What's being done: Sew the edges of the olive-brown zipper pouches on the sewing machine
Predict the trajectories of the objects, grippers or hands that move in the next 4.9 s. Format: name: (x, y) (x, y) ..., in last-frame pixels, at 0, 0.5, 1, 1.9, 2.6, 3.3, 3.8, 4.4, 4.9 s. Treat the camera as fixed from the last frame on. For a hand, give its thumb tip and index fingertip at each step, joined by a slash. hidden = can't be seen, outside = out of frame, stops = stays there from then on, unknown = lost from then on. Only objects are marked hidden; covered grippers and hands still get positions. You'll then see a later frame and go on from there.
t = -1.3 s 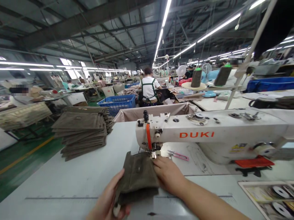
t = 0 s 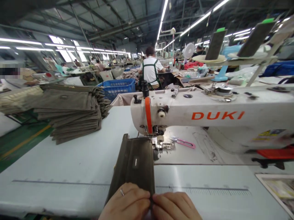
olive-brown zipper pouch: (134, 169) (135, 155) (136, 143) (134, 128) (125, 157) (128, 160) (128, 159) (127, 152) (129, 143)
left hand: (145, 202)/(152, 205) (145, 179)/(152, 181) (147, 159)/(153, 162) (148, 141)/(150, 144) (147, 149)/(151, 151) (144, 177)/(151, 166) (145, 177)/(152, 167) (147, 167)/(153, 157) (148, 153)/(153, 149)

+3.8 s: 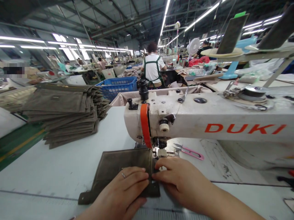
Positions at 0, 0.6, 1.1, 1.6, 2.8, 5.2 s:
olive-brown zipper pouch: (124, 172) (123, 163) (126, 151) (128, 142) (127, 141) hidden
left hand: (144, 196)/(152, 183) (146, 182)/(154, 171) (148, 164)/(153, 159) (146, 161)/(150, 159) (149, 153)/(151, 155) (79, 109)/(78, 103)
right hand: (164, 180)/(155, 184) (166, 178)/(151, 169) (166, 170)/(154, 163) (163, 160)/(168, 167) (161, 157)/(153, 158) unknown

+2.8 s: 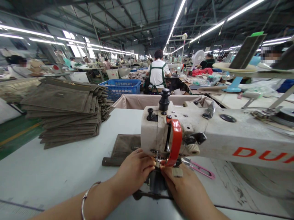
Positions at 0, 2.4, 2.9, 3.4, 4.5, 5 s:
olive-brown zipper pouch: (60, 97) (38, 93) hidden (102, 202) hidden hidden
left hand: (154, 165)/(157, 168) (84, 109)/(83, 103) (14, 65)/(31, 77) (122, 211)/(129, 184) unknown

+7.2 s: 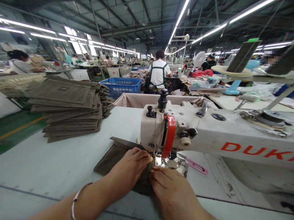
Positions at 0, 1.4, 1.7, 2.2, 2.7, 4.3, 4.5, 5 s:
olive-brown zipper pouch: (125, 165) (126, 162) (126, 164) (127, 163) (129, 156) (127, 143) (132, 192) (139, 192)
left hand: (144, 166)/(154, 162) (138, 182)/(153, 174) (144, 183)/(154, 176) (145, 185)/(159, 179) (147, 177)/(153, 180) (150, 158)/(154, 160) (148, 173)/(156, 170) (150, 182)/(156, 174)
right hand: (152, 187)/(148, 184) (169, 169)/(169, 169) (159, 197)/(156, 193) (155, 194)/(151, 196) (161, 187)/(155, 188) (162, 179)/(153, 173) (164, 181)/(153, 174) (164, 182)/(152, 174)

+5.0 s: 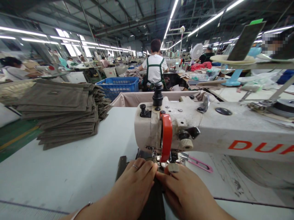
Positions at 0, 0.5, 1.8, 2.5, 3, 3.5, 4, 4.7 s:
olive-brown zipper pouch: (140, 197) (134, 193) (133, 201) hidden hidden (136, 160) (137, 146) (136, 139)
left hand: (152, 184)/(158, 175) (133, 171)/(129, 156) outside unknown
right hand: (166, 183)/(154, 176) (164, 181)/(155, 171) outside unknown

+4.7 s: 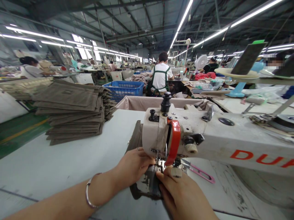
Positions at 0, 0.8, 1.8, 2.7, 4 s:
olive-brown zipper pouch: (139, 142) (123, 184) (127, 180) (130, 162) (131, 152)
left hand: (150, 162)/(156, 166) (151, 196)/(156, 180) (149, 205)/(160, 193) (153, 183)/(160, 177) (153, 171)/(157, 175)
right hand: (165, 185)/(155, 177) (167, 190)/(157, 187) (171, 194)/(162, 200) (170, 192)/(155, 177) (165, 178)/(156, 174)

